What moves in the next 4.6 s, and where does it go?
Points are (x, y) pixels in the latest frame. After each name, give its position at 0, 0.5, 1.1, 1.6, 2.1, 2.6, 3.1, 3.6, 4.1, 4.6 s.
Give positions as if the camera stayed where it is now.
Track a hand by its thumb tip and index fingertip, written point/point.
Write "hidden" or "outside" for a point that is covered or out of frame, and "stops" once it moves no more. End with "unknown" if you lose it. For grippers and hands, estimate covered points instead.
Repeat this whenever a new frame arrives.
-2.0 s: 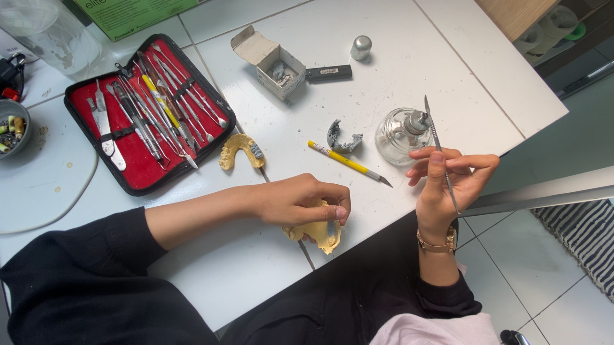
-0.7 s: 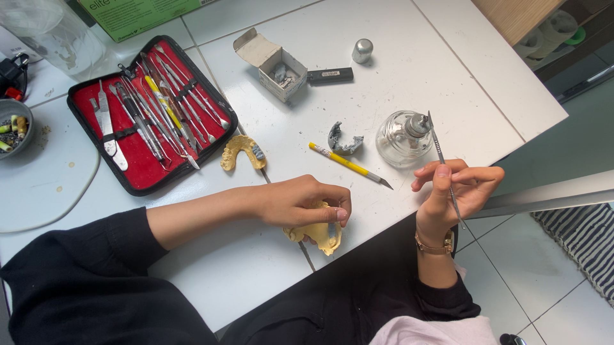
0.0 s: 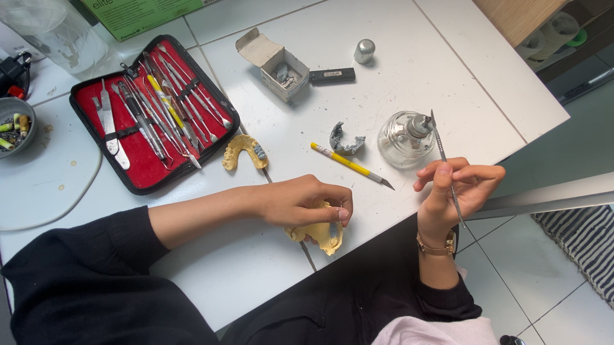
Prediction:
metal wax carving tool: (447, 169) (396, 193) (381, 196) (381, 194) (384, 196) (382, 196) (382, 195) (384, 194) (382, 195) (376, 191)
left hand: (346, 215)/(339, 222) (344, 212)/(339, 221) (343, 212)/(342, 218) (345, 213)/(343, 219) (345, 215)/(343, 222) (343, 215)/(341, 220) (344, 216)/(342, 223) (347, 213)/(343, 222) (345, 214)/(342, 221) (334, 210)/(334, 217)
right hand: (445, 164)/(460, 174) (390, 184)/(406, 191) (370, 185)/(384, 195) (368, 183)/(383, 193) (373, 185)/(390, 197) (370, 185)/(385, 196) (370, 184)/(384, 194) (372, 184)/(388, 196) (370, 184)/(384, 194) (365, 182)/(382, 191)

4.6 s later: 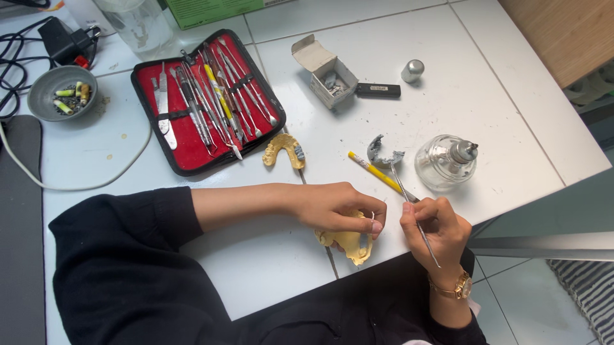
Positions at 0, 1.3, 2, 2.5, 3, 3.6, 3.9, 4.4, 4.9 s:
metal wax carving tool: (414, 216) (414, 207) (421, 227) (419, 226) (413, 220) (415, 221) (416, 219) (416, 223) (419, 224)
yellow dental cast with full palate: (347, 241) (341, 228) (353, 249) (351, 250) (343, 243) (348, 244) (349, 243) (350, 246) (349, 248)
left hand: (374, 228)/(371, 235) (370, 218)/(369, 222) (381, 239)/(379, 247) (381, 241)/(378, 249) (370, 233)/(368, 240) (375, 234)/(372, 242) (375, 233)/(372, 241) (378, 238)/(375, 245) (377, 239)/(373, 248)
right hand: (404, 205)/(421, 217) (406, 195)/(421, 207) (413, 215)/(427, 229) (412, 215)/(426, 227) (404, 206)/(418, 218) (404, 208)/(419, 218) (406, 208)/(421, 219) (405, 210)/(421, 221) (409, 212)/(424, 224)

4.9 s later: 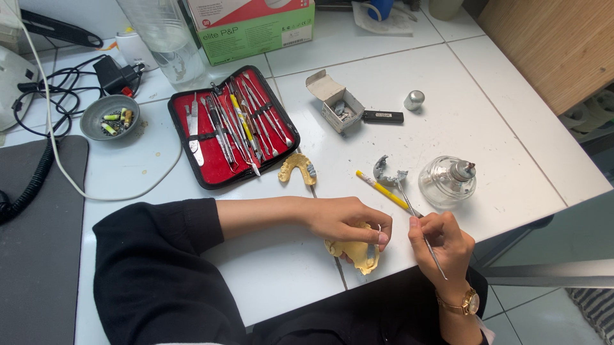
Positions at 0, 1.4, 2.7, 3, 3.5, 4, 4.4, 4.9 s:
yellow dental cast with full palate: (355, 249) (358, 242) (371, 229) (372, 226) (372, 219) (382, 223) (376, 229) (374, 228)
left hand: (381, 239)/(378, 250) (382, 234)/(382, 242) (378, 233)/(393, 223) (376, 228)/(392, 220) (385, 221)/(412, 197) (396, 222)/(417, 211) (386, 233)/(403, 230) (385, 228)/(401, 228)
right hand: (412, 220)/(426, 230) (422, 217)/(435, 222) (415, 218)/(431, 225) stops

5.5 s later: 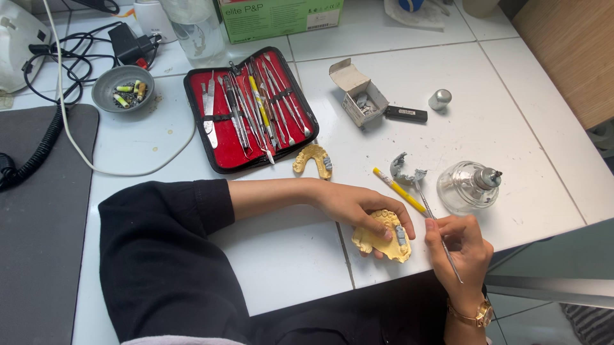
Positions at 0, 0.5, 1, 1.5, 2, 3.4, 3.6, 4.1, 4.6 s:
metal wax carving tool: (438, 232) (456, 228) (459, 232) (466, 224) (476, 235) (472, 254) stops
yellow dental cast with full palate: (383, 237) (381, 232) (382, 232) (376, 229) (386, 218) (388, 217) (388, 215) stops
left hand: (394, 236)/(412, 239) (392, 232)/(410, 235) (390, 232)/(410, 233) (385, 235)/(402, 229) (393, 219)/(406, 211) (396, 216)/(409, 209) (396, 214)/(408, 209) stops
right hand: (430, 222)/(445, 231) (453, 220)/(463, 214) (444, 227)/(452, 225) (456, 223)/(459, 218) (456, 225)/(476, 222) (439, 234)/(464, 235) stops

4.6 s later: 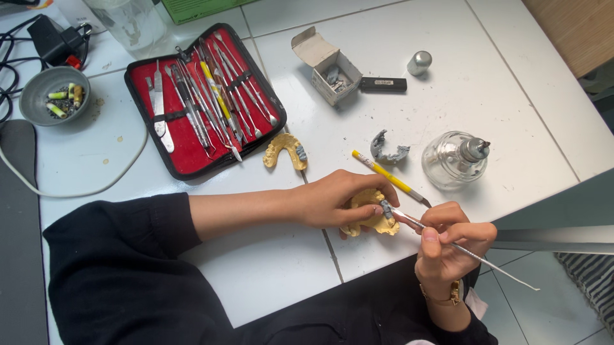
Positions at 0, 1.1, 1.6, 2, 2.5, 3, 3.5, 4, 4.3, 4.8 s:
metal wax carving tool: (462, 248) (468, 260) (474, 267) (469, 265) (468, 270) (469, 278) (462, 273) (463, 270) (463, 271) (470, 268)
yellow dental cast with full palate: (370, 213) (377, 220) (379, 223) (378, 223) (376, 227) (380, 231) (376, 227) stops
left hand: (380, 212)/(394, 204) (385, 217)/(398, 208) (387, 222)/(402, 213) (388, 221)/(401, 214) (387, 223)/(401, 217) (393, 230)/(404, 223) (386, 224)/(397, 218) stops
right hand: (429, 227)/(453, 228) (434, 237)/(462, 238) (438, 244)/(466, 245) (435, 242)/(461, 244) (434, 245)/(460, 248) (431, 252)/(457, 257) (427, 247)/(451, 251) (429, 246)/(454, 251) (430, 244)/(453, 250) (433, 246)/(458, 249)

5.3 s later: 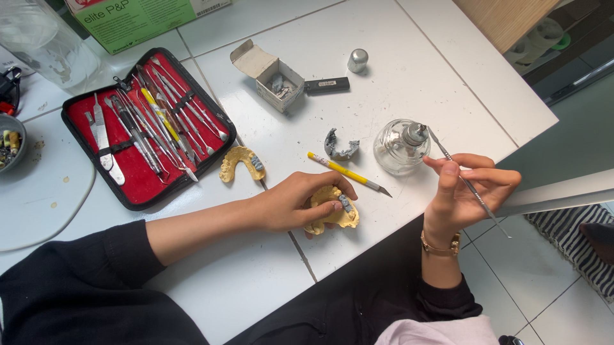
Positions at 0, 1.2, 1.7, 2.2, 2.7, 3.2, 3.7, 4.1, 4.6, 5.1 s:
metal wax carving tool: (466, 182) (465, 175) (459, 169) (459, 171) (428, 217) (413, 217) (418, 234) (402, 248) stops
yellow dental cast with full palate: (332, 210) (339, 212) (339, 212) (339, 213) (334, 211) (328, 198) (335, 208) (335, 213) stops
left hand: (340, 203)/(351, 199) (346, 210)/(359, 208) (349, 212)/(359, 209) (350, 228)/(359, 209) (349, 249)/(351, 196) (337, 231)/(345, 189) (331, 236)/(354, 197) (324, 245)/(361, 205) stops
right hand: (451, 161)/(475, 170) (448, 157)/(470, 166) (445, 154)/(463, 157) (446, 157)/(467, 161) (407, 207)/(425, 201) (382, 211)/(400, 206) (388, 221)/(399, 220) (373, 230)/(391, 236) stops

